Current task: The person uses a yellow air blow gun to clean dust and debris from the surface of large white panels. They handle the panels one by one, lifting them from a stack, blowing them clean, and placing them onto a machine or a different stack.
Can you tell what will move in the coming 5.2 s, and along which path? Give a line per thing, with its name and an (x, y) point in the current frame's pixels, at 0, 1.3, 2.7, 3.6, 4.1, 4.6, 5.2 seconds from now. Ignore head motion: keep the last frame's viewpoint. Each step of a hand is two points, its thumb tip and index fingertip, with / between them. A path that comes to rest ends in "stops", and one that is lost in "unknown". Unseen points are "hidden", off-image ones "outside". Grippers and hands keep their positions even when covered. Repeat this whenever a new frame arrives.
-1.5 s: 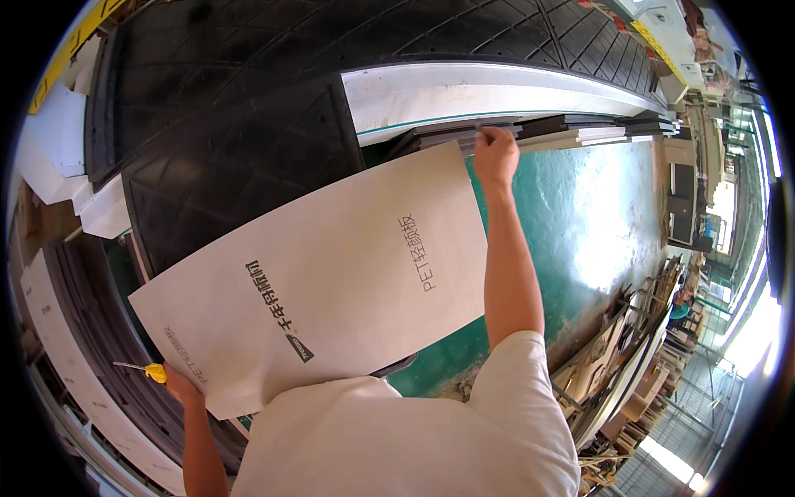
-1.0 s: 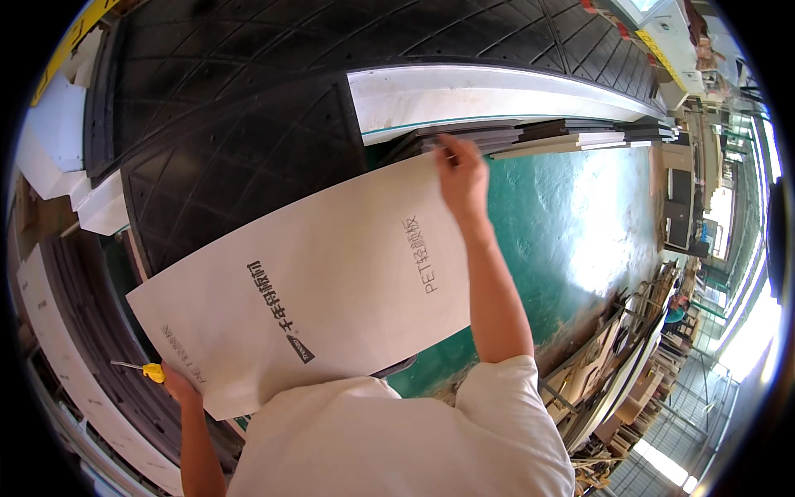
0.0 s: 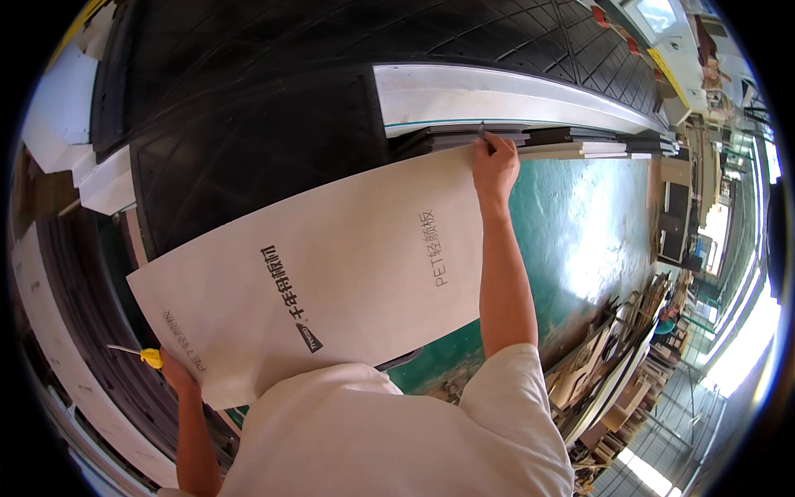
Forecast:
large white printed panel: (335, 273) (318, 271) (276, 307) (239, 322) (254, 313) (278, 303) (279, 290)
yellow air blow gun: (150, 358) (152, 349) (167, 341) (176, 334) (178, 332) (167, 341) (210, 388)
small dark scraper blade: (482, 133) hidden hidden (291, 203) (127, 279) (354, 167) (197, 221)
left hand: (161, 346)/(170, 340) (162, 339)/(171, 339) (178, 333)/(186, 337) (184, 333)/(191, 336) (187, 330)/(192, 332) (177, 330)/(183, 332) (222, 388)/(223, 378)
right hand: (481, 140)/(485, 136) (272, 195)/(268, 201) (407, 165)/(416, 160) (283, 206)/(292, 199) (129, 284)/(130, 279) (346, 166)/(352, 160) (237, 203)/(239, 197)

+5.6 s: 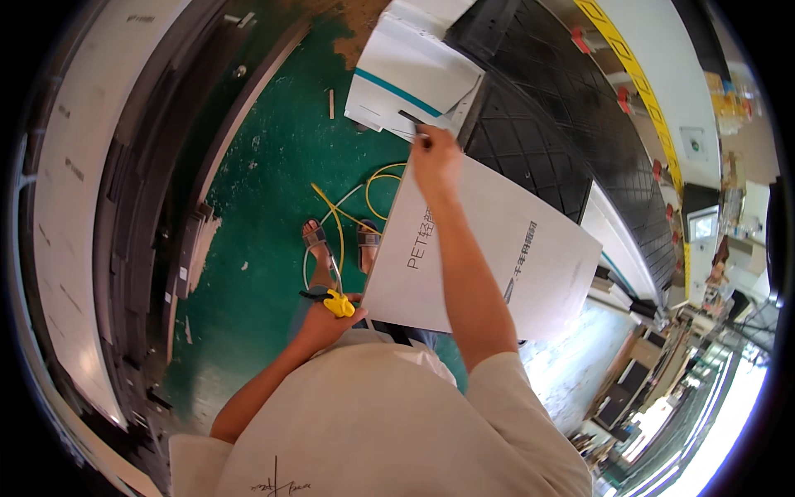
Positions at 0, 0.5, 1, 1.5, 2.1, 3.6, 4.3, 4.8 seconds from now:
large white printed panel: (499, 251) (488, 255) (481, 275) (485, 269) (486, 272) (481, 263) (481, 285) (480, 275)
yellow air blow gun: (338, 303) (333, 318) (334, 324) (383, 329) (399, 318) (398, 321) (368, 219) (375, 205)
small dark scraper blade: (414, 123) (417, 122) (407, 146) (417, 126) (378, 203) hidden hidden hidden
left hand: (364, 311)/(357, 300) (357, 309)/(353, 303) (354, 306)/(358, 308) (412, 318)/(381, 305) (421, 308)/(396, 304) (420, 308)/(398, 299) (368, 252)/(358, 242) (358, 256)/(350, 249)
right hand: (416, 137)/(420, 129) (421, 128)/(419, 123) (415, 150)/(410, 145) (424, 139)/(424, 134) (388, 220)/(388, 220) (365, 280)/(365, 280) (364, 298)/(353, 304) (370, 298)/(362, 305)

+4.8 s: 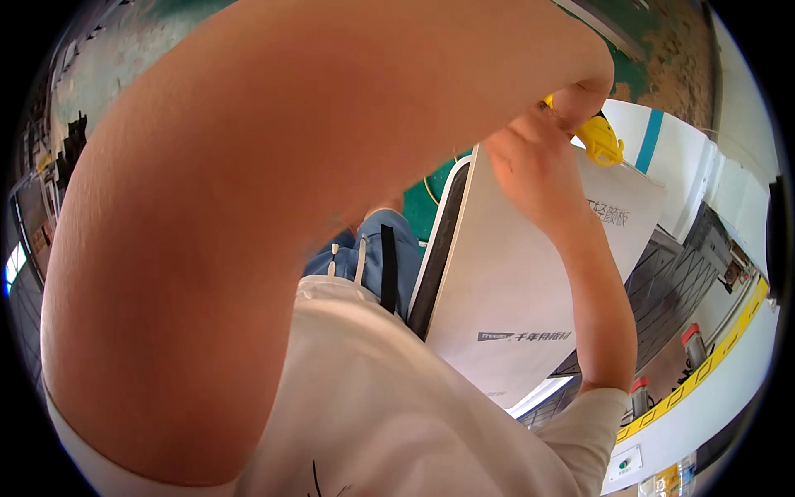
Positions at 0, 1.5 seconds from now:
large white printed panel: (528, 298) (516, 316)
yellow air blow gun: (599, 139) (523, 105)
left hand: (518, 119)/(514, 108) (469, 139)/(461, 130)
right hand: (493, 144)/(485, 131) (484, 191)/(469, 178)

